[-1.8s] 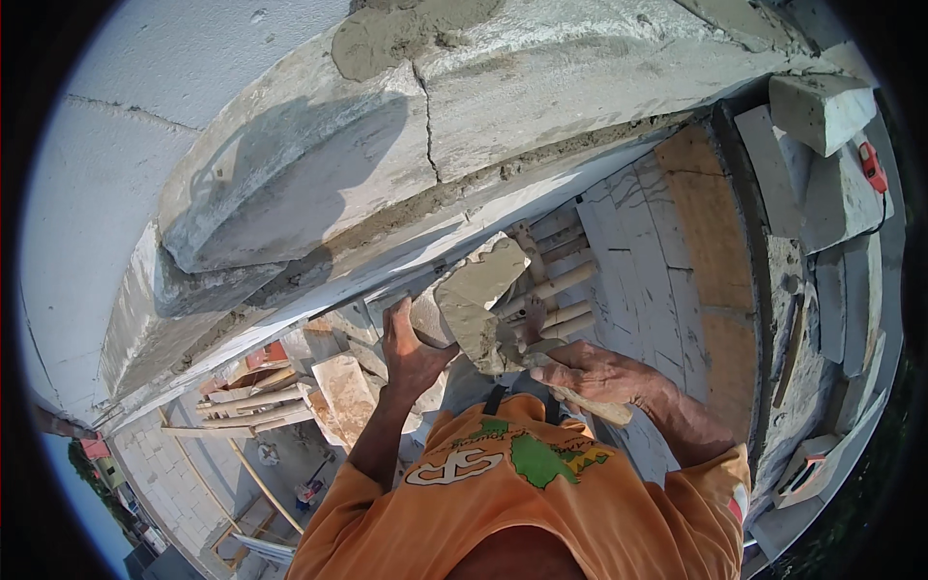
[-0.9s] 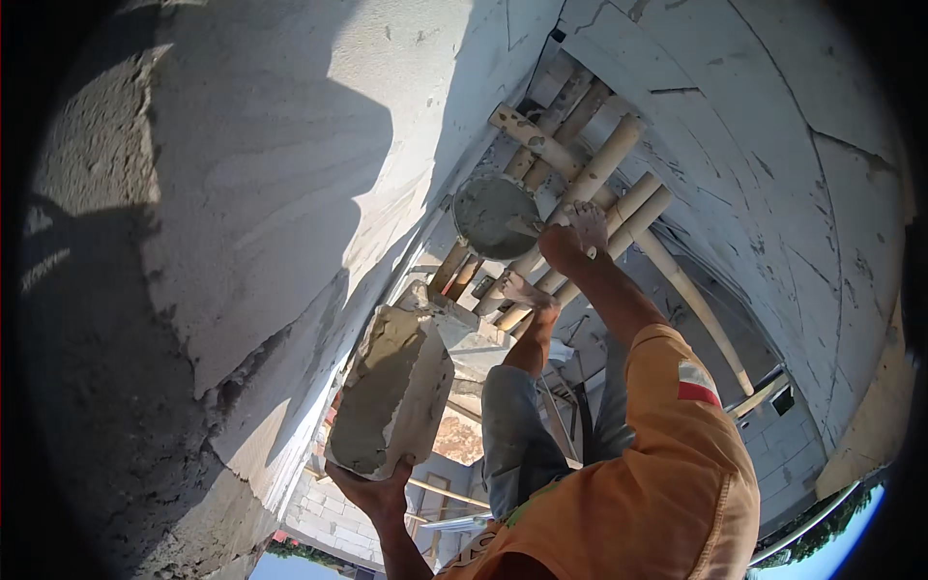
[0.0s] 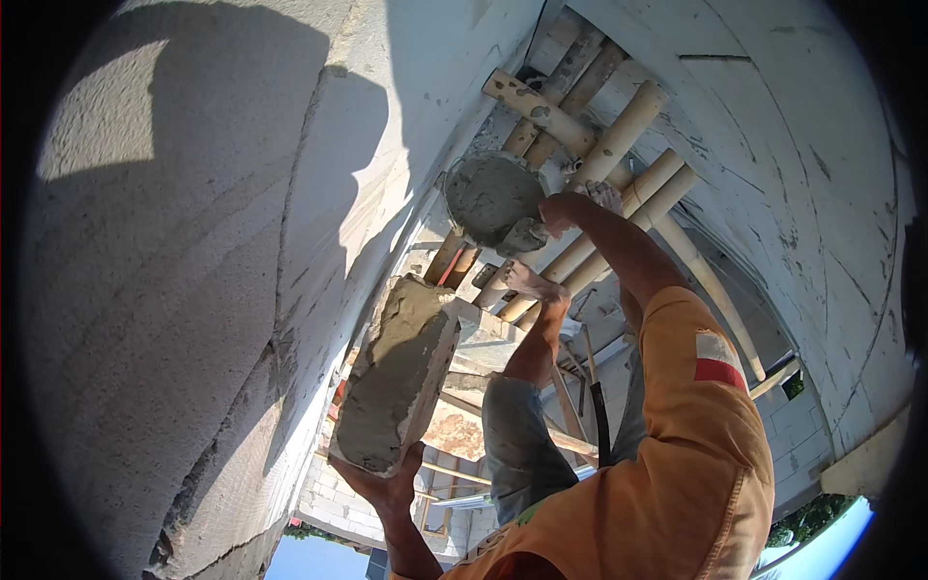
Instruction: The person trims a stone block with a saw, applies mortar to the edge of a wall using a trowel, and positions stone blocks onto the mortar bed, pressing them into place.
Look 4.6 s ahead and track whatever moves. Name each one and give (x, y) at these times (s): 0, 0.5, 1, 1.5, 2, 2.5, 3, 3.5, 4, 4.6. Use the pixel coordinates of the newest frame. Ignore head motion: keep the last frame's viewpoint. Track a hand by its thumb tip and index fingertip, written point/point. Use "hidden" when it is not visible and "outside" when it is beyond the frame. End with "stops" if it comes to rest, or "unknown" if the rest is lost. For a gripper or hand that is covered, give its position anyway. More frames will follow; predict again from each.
large beige stone block: (397, 377) (397, 380) (409, 479) outside hidden hidden hidden hidden hidden hidden
wooden-handled trowel: (531, 233) (624, 296) hidden hidden hidden hidden hidden hidden hidden hidden
left hand: (422, 446)/(341, 425) (401, 486)/(324, 462) outside/(295, 576) unknown
right hand: (561, 236)/(560, 230) (658, 326)/(648, 292) unknown

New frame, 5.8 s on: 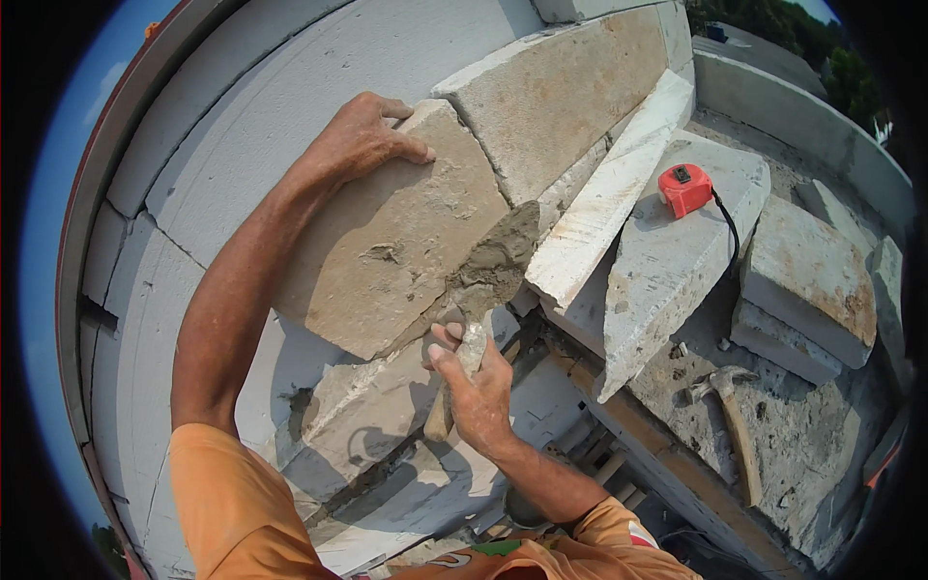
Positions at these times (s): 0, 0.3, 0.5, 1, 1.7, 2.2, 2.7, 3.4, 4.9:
large beige stone block: (389, 232) (390, 240) (394, 236) (339, 261) (378, 248) (377, 250) (377, 252) (371, 277) (371, 277)
wooden-handled trowel: (478, 297) (551, 291) (584, 281) (590, 260) (492, 51) (466, 58) (452, 58) (499, 48) (429, 388)
left hand: (420, 162)/(410, 131) (428, 160)/(412, 131) (437, 152)/(414, 123) (251, 177)/(237, 139) (339, 313)/(317, 292) (318, 305)/(307, 289) (324, 311)/(306, 288) (329, 327)/(310, 297) (331, 343)/(308, 310)
right hand: (437, 351)/(446, 329) (504, 336)/(517, 319) (533, 322)/(548, 306) (541, 300)/(562, 282) (458, 107)/(489, 99) (420, 108)/(478, 86) (423, 103)/(473, 89) (459, 90)/(509, 86) (426, 432)/(445, 426)

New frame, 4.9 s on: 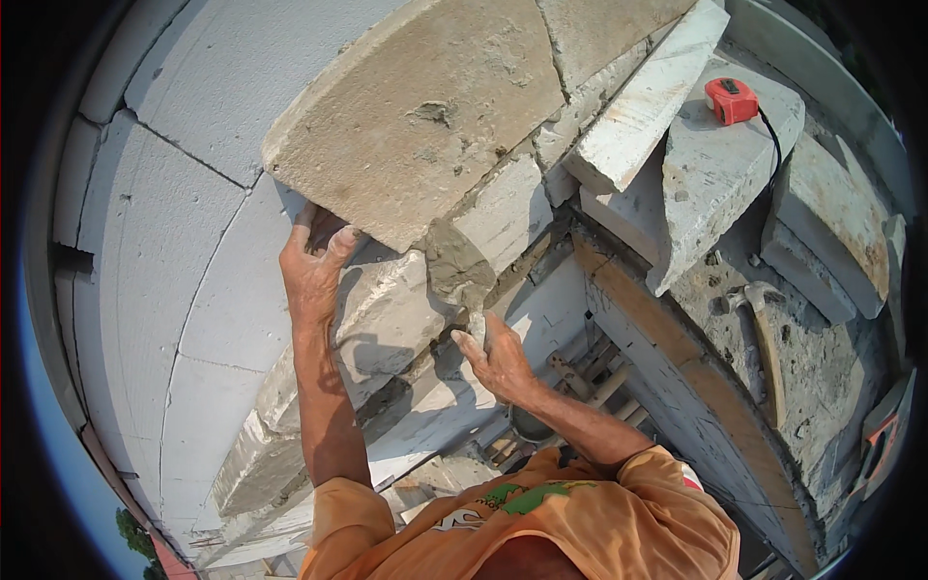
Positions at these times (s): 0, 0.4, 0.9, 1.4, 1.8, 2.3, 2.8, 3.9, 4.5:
wooden-handled trowel: (464, 283) (476, 351) (429, 433) (364, 497) (321, 509) (299, 495) (294, 490) (299, 505) (305, 506)
lump of gray mortar: hidden hidden hidden hidden hidden hidden hidden (306, 501) (334, 512)
left hand: (363, 226)/(326, 199) (327, 311)/(292, 265) (450, 481)/(443, 445) (398, 532)/(408, 519) (331, 558)/(335, 540) (288, 520)/(285, 504) (287, 506)/(282, 496) (303, 515)/(293, 505) (325, 521)/(320, 506)
right hand: (462, 333)/(481, 327) (487, 392)/(500, 385) (542, 412)/(547, 406) (423, 474)/(425, 469) (355, 506)/(358, 500) (332, 502)/(330, 492) (321, 498)/(311, 487) (326, 510)/(318, 498) (349, 513)/(337, 497)

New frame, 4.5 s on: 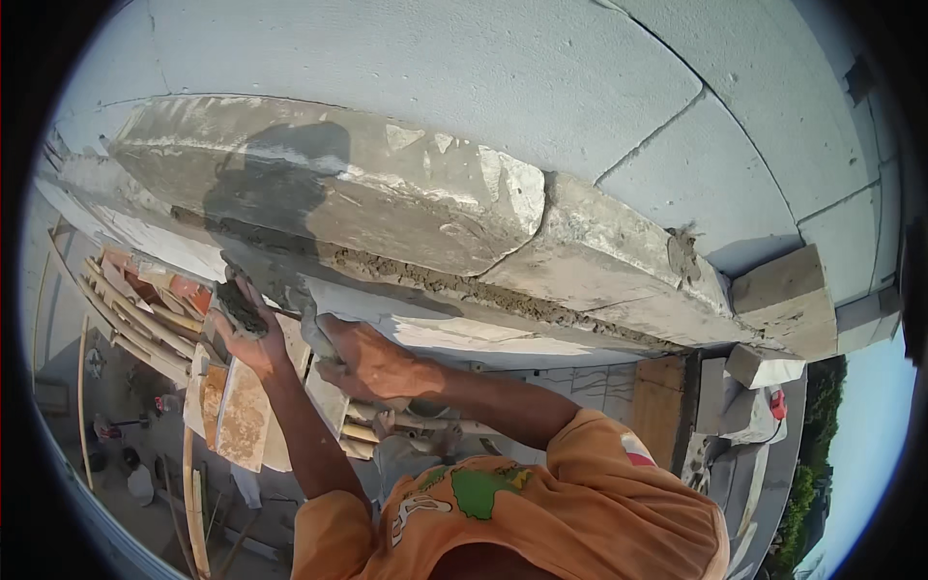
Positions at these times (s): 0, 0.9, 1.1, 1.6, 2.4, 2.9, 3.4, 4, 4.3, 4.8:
large beige stone block: (780, 293) (780, 293) (780, 293) (780, 293) (780, 293) (782, 296) (774, 305) (771, 304) (769, 304) (763, 305)
wooden-handled trowel: (302, 307) (733, 485) (704, 487) (713, 474) stops
lump of gray mortar: (241, 307) (456, 340) (506, 356) (641, 369) (710, 320) (716, 278) (727, 288) (722, 278) hidden hidden
left hand: (219, 308)/(228, 280) (446, 312)/(471, 299) (507, 324)/(524, 313) (651, 325)/(650, 313) (723, 277)/(715, 271) (733, 238)/(716, 240) (737, 253)/(732, 259) (732, 283)/(708, 252) (737, 288)/(716, 260) (748, 322)/(726, 271)
right hand: (331, 366)/(333, 328) (708, 503)/(705, 492) (699, 491)/(693, 490) (701, 479)/(697, 483) (799, 339)/(826, 315) (756, 321)/(770, 278) (768, 314)/(775, 285) (775, 306)/(782, 273) (776, 307)/(782, 277) (772, 307)/(777, 281)

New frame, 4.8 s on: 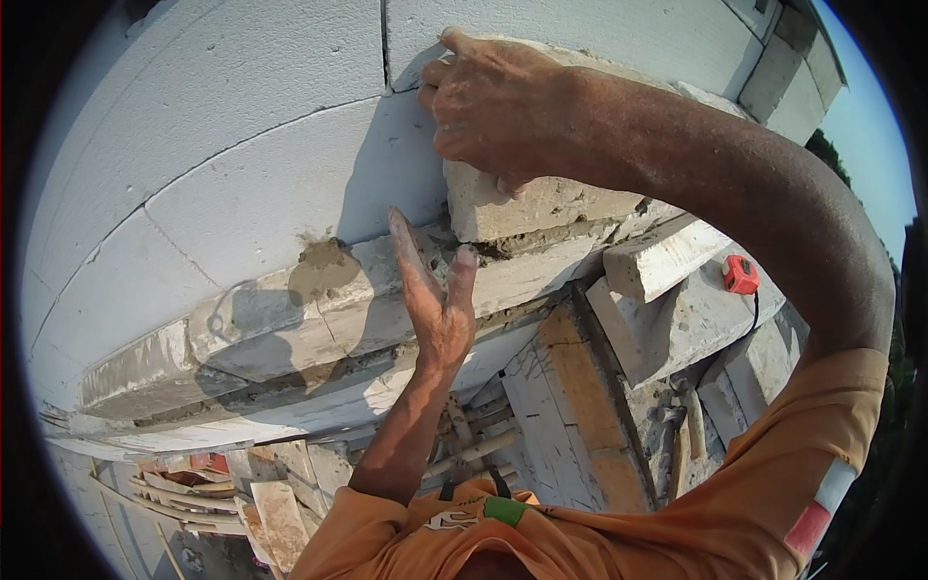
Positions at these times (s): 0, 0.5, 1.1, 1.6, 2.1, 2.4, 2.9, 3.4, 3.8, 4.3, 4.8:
large beige stone block: (544, 181) (544, 164) (550, 142) (554, 144) (570, 150) (570, 150) (587, 145) (583, 144) (583, 145) (586, 144) (589, 141)
left hand: (464, 251)/(398, 214) (487, 213)/(433, 159) (470, 221)/(437, 176) (481, 218)/(437, 169) (453, 181)/(392, 110) (526, 135)/(511, 11) (490, 96)/(493, 52) (497, 97)/(496, 52) (504, 100)/(499, 57) (481, 91)/(488, 48) (469, 87)/(471, 46)
right hand: (523, 183)/(495, 146) (475, 91)/(441, 24) (667, 150)/(684, 89) (673, 129)/(698, 75) (658, 212)/(698, 186) (517, 291)/(569, 272) (459, 274)/(547, 263) (467, 263)/(565, 253) (479, 265)/(513, 247) (587, 233)/(598, 241) (592, 233)/(598, 242)

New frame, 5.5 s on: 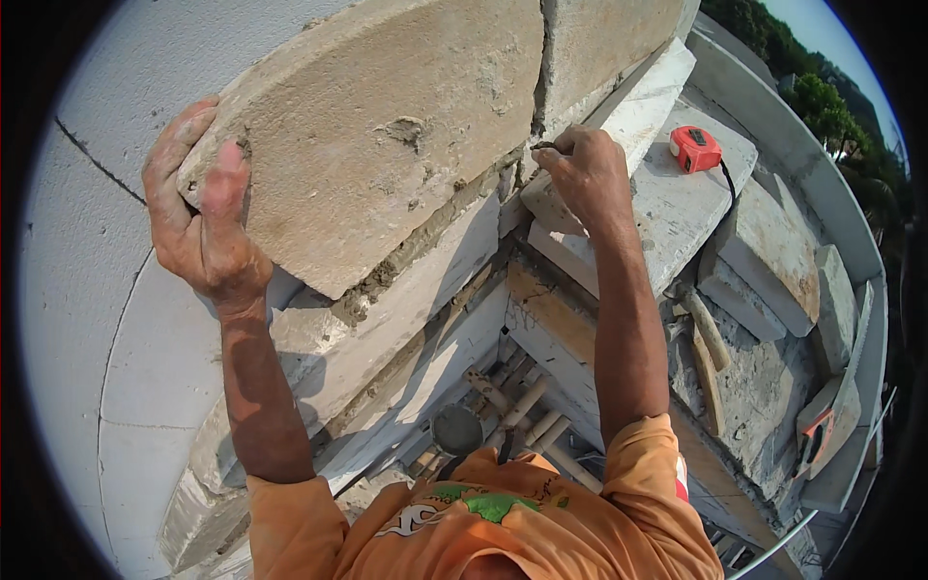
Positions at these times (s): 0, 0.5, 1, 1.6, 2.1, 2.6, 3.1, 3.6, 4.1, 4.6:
large beige stone block: (370, 130) (366, 136) (377, 134) (378, 137) (375, 131) (368, 136) (383, 128) (382, 116) (396, 112) (385, 117)
left hand: (215, 162)/(201, 116) (211, 168)/(198, 119) (209, 169)/(196, 122) (213, 164)/(201, 121) (211, 159)/(201, 119) (221, 160)/(205, 125) (242, 149)/(224, 109) (240, 164)/(203, 103) (234, 211)/(171, 143) (270, 213)/(181, 150)
right hand: (542, 152)/(561, 152) (525, 158)/(541, 161) (531, 148)/(534, 160) (528, 136)/(529, 147) (523, 131)/(520, 141) (528, 133)/(523, 139) (537, 134)/(530, 140) (510, 162)/(522, 160) (491, 194)/(533, 150) (494, 223)/(540, 172)

